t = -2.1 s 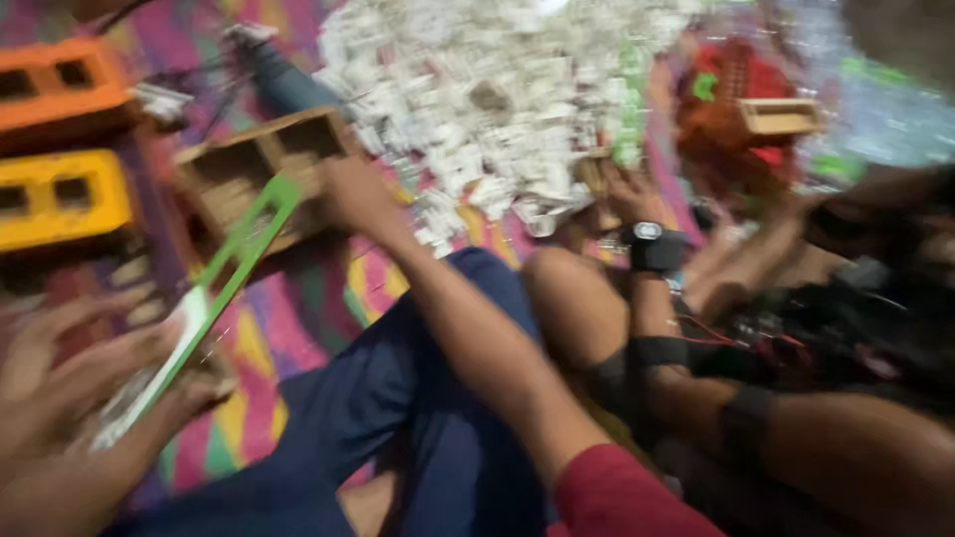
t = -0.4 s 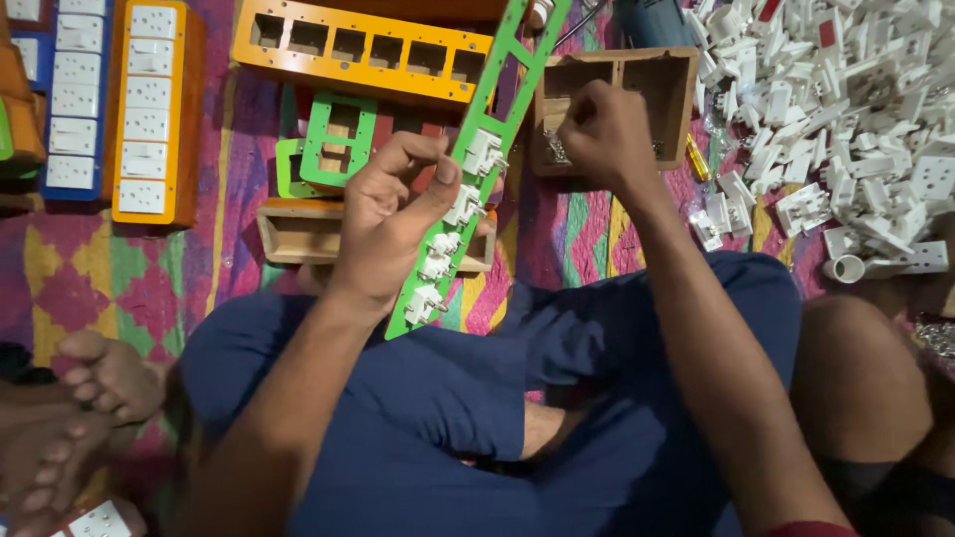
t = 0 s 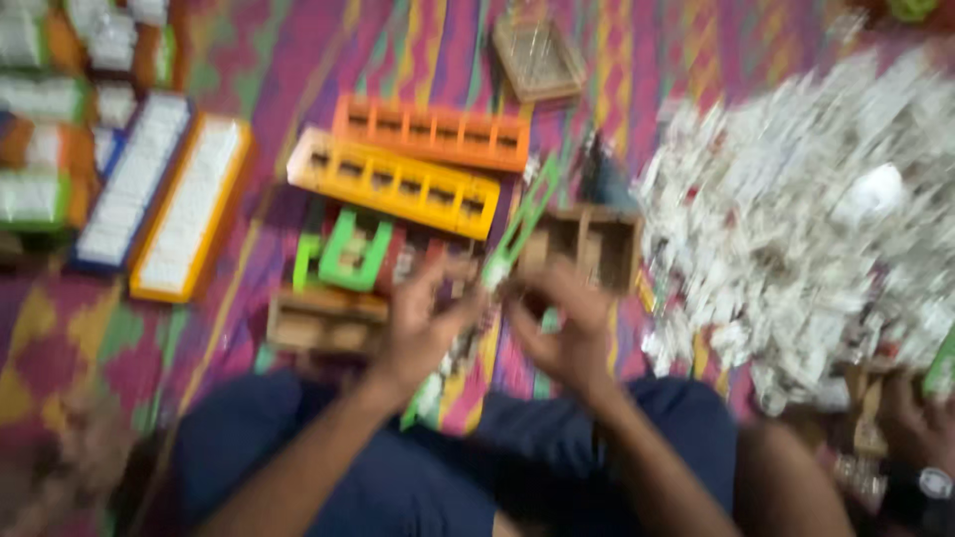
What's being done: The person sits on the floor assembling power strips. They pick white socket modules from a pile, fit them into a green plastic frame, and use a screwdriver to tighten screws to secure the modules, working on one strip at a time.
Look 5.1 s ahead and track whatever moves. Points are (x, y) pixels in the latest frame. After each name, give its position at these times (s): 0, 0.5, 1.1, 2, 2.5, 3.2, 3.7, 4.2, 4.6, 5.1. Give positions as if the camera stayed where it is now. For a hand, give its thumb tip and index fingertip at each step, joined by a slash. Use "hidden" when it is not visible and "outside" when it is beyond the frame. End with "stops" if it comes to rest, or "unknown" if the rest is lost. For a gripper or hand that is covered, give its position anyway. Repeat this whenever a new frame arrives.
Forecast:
long green socket frame: (485, 283) (506, 296) (493, 313) (492, 301) (499, 326) (499, 345) (503, 335) (509, 340) (516, 351) (523, 354)
left hand: (482, 294)/(482, 280) (493, 315)/(493, 310) (491, 315)/(490, 307) (494, 320)/(493, 297) (506, 345)/(507, 310) (510, 348)/(512, 313) (516, 348)/(515, 308) (518, 382)/(502, 295) (516, 403)/(501, 309) (519, 395)/(512, 314)
right hand: (517, 292)/(520, 283) (504, 321)/(512, 314) (503, 330)/(504, 322) (490, 354)/(512, 285) (525, 360)/(529, 322) (533, 369)/(523, 311) (533, 366)/(532, 310) (666, 293)/(702, 263) (698, 303)/(722, 280) (698, 275)/(722, 276)

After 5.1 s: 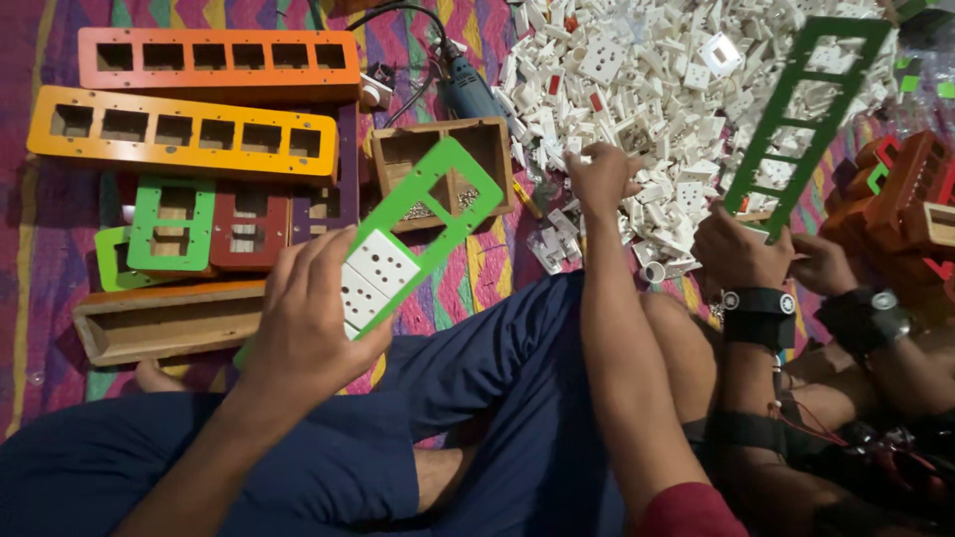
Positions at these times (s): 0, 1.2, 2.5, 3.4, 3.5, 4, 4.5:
long green socket frame: (378, 272) (325, 235) (324, 298) (312, 307) (313, 310) (333, 315) (324, 308)
white switch module: hidden (358, 195) (333, 245) (329, 260) (331, 263) (354, 268) (345, 260)
left hand: (388, 315)/(349, 229) (355, 302)/(266, 204) (364, 288)/(299, 238) (349, 273)/(302, 232) (352, 276)/(308, 242) (372, 283)/(327, 267) (366, 277)/(321, 255)
right hand: (565, 155)/(587, 151) (380, 203)/(383, 175) (353, 257)/(356, 240) (423, 198)/(429, 186) (410, 201)/(416, 188) (397, 215)/(403, 188) (428, 170)/(425, 155)

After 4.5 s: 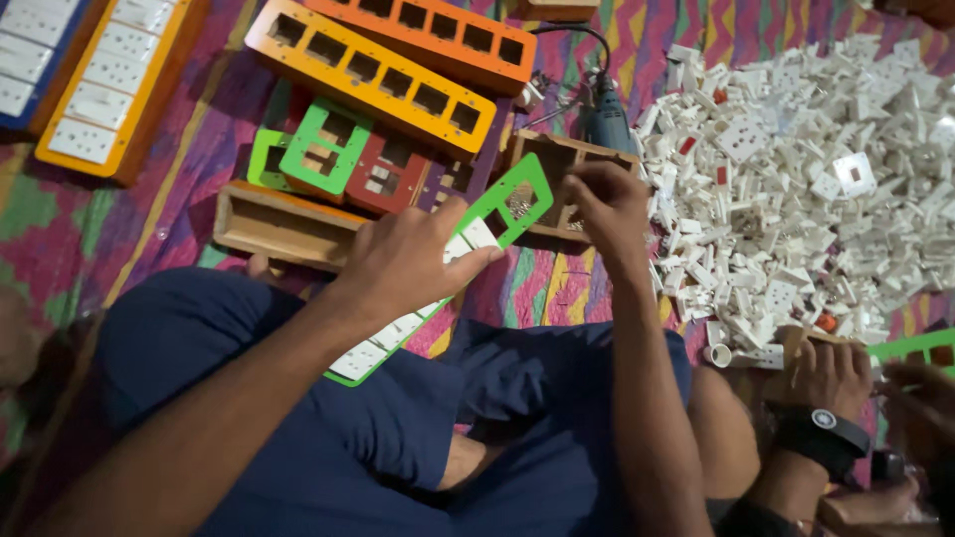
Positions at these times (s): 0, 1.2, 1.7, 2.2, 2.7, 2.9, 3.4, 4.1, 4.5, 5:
long green socket frame: (443, 272) (441, 267) (454, 249) (482, 203) (479, 204) (469, 216) (452, 237) (434, 293) (437, 283) (446, 228)
white switch module: (479, 236) (456, 243) (464, 221) hidden hidden hidden hidden (476, 250) (459, 255) (437, 236)
left hand: (495, 257)/(457, 223) (480, 253)/(452, 226) (473, 254)/(473, 203) (473, 229)/(464, 221) (483, 212)/(467, 203) (478, 206)/(475, 207) (479, 216)/(465, 218) (465, 254)/(471, 241) (445, 247)/(429, 220) (422, 244)/(410, 239)
right hand: (566, 182)/(568, 167) (469, 240)/(474, 231) (477, 218)/(487, 209) (478, 171)/(487, 159) (489, 163)/(502, 145) (491, 162)/(505, 142) (492, 171)/(508, 144) (494, 261)/(516, 244) (482, 261)/(469, 256) (509, 250)/(493, 247)

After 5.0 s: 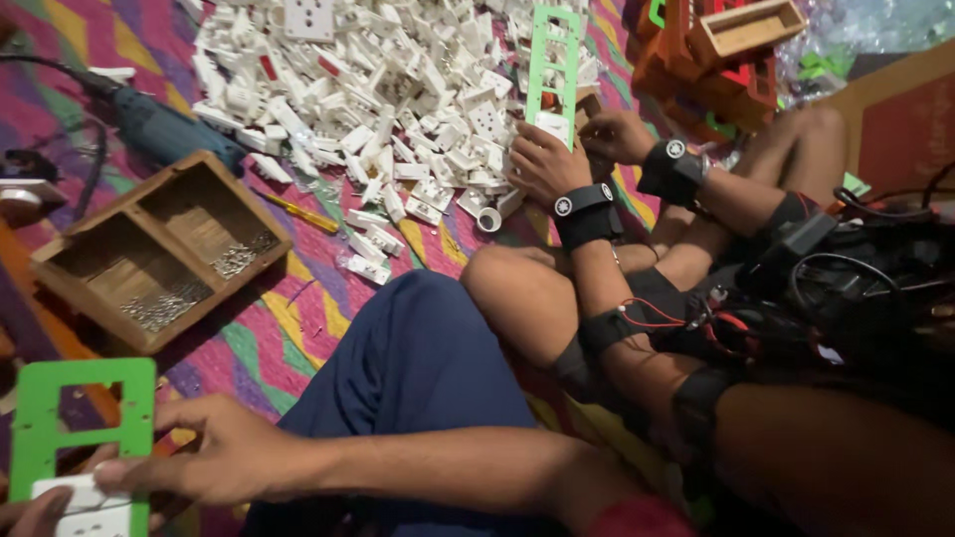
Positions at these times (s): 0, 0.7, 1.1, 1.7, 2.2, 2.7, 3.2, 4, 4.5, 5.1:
long green socket frame: (82, 470) hidden hidden (91, 393) (100, 513) outside (78, 490) outside outside outside
white switch module: (81, 491) hidden hidden hidden (90, 470) (60, 472) (83, 490) (70, 512) (47, 530) outside
left hand: (129, 461)/(105, 474) (243, 385)/(227, 389) (237, 377)/(220, 380) (191, 408)/(174, 412) (59, 490)/(55, 491) outside (71, 502)/(36, 498) outside outside outside
right hand: (124, 472)/(117, 473) (164, 381)/(146, 370) (589, 117)/(549, 99) (148, 436)/(133, 413) (129, 452)/(119, 448) (116, 446)/(104, 443) (97, 491)/(92, 479) (133, 473)/(114, 467) (97, 491)/(85, 491) (259, 262)/(265, 258)

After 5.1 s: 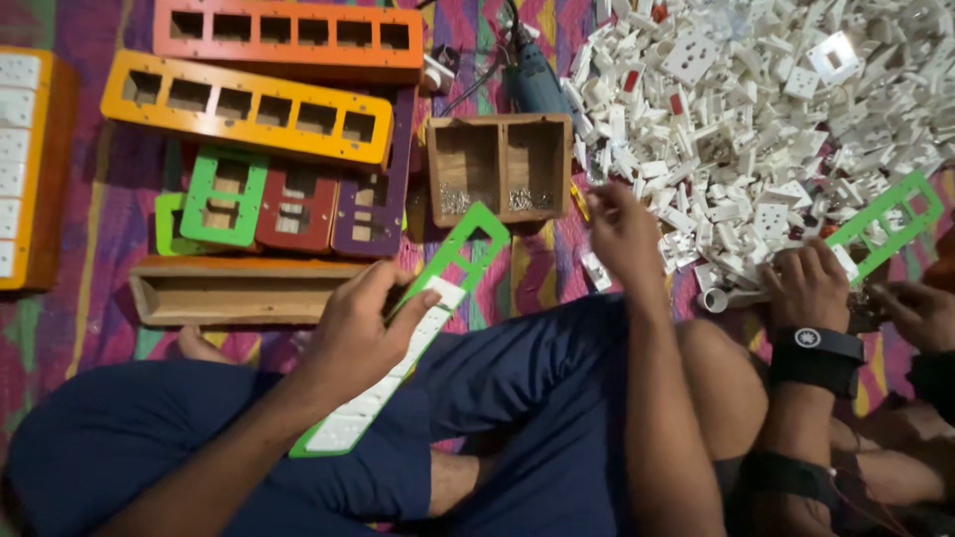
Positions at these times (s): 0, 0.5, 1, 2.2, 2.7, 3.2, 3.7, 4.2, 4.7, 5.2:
long green socket frame: (403, 336) (409, 336) (417, 328) (416, 322) (419, 327) stops
white switch module: (442, 294) (445, 299) (455, 308) stops
yellow screwdriver: (579, 200) (611, 175) (498, 353) (508, 351) (508, 353) (509, 352) (521, 350) stops
left hand: (437, 300)/(413, 290) (440, 314)/(428, 290) (441, 309)/(445, 297) (447, 314)/(448, 290) (446, 317)/(449, 294) (446, 320)/(449, 294) (450, 323)/(455, 290) (451, 324)/(457, 297) (456, 325)/(456, 300) (461, 332)/(458, 289)
right hand: (584, 204)/(581, 205) (598, 214)/(609, 216) (508, 369)/(502, 354) (505, 360)/(507, 336) (500, 366)/(504, 345) (504, 365)/(507, 347) (519, 349)/(523, 341) (523, 351)/(527, 342) (519, 358)/(530, 350) (513, 354)/(528, 347)

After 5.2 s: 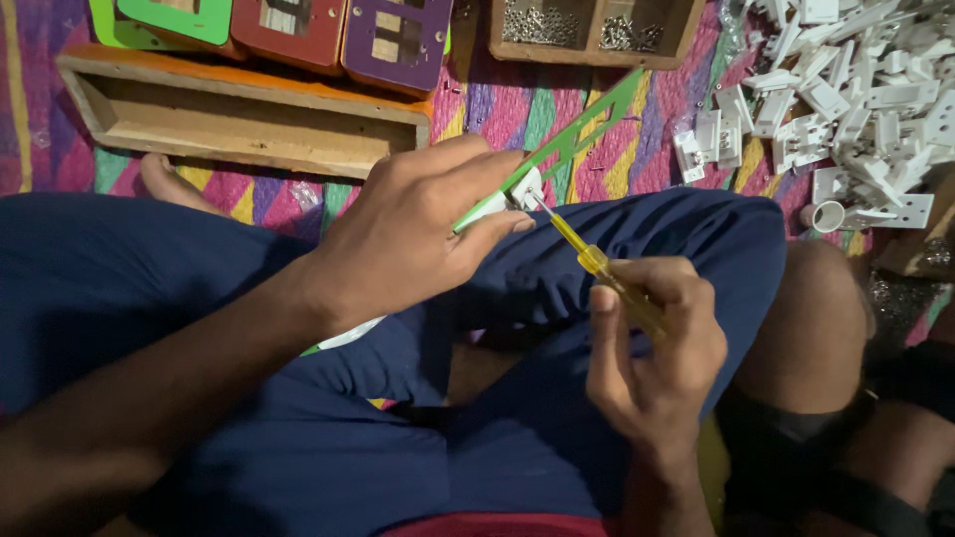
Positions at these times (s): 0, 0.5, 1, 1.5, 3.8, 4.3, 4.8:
long green socket frame: (472, 216) (485, 219) (476, 216) (481, 217) hidden (446, 212) (438, 222)
white switch module: (525, 188) (537, 194) (525, 185) (529, 200) hidden (446, 219) (445, 217)
yellow screwdriver: (591, 258) (597, 268) (590, 256) (574, 264) (673, 55) (705, 33) (687, 27)
left hand: (530, 234)/(537, 165) (535, 224)/(542, 180) (521, 201)/(532, 170) (517, 212)/(518, 179) unknown
right hand: (607, 281)/(632, 273) (624, 277)/(625, 289) (603, 272)/(622, 261) (589, 283)/(612, 274) (656, 84)/(637, 119) (695, 88)/(655, 110) (682, 87)/(648, 106)

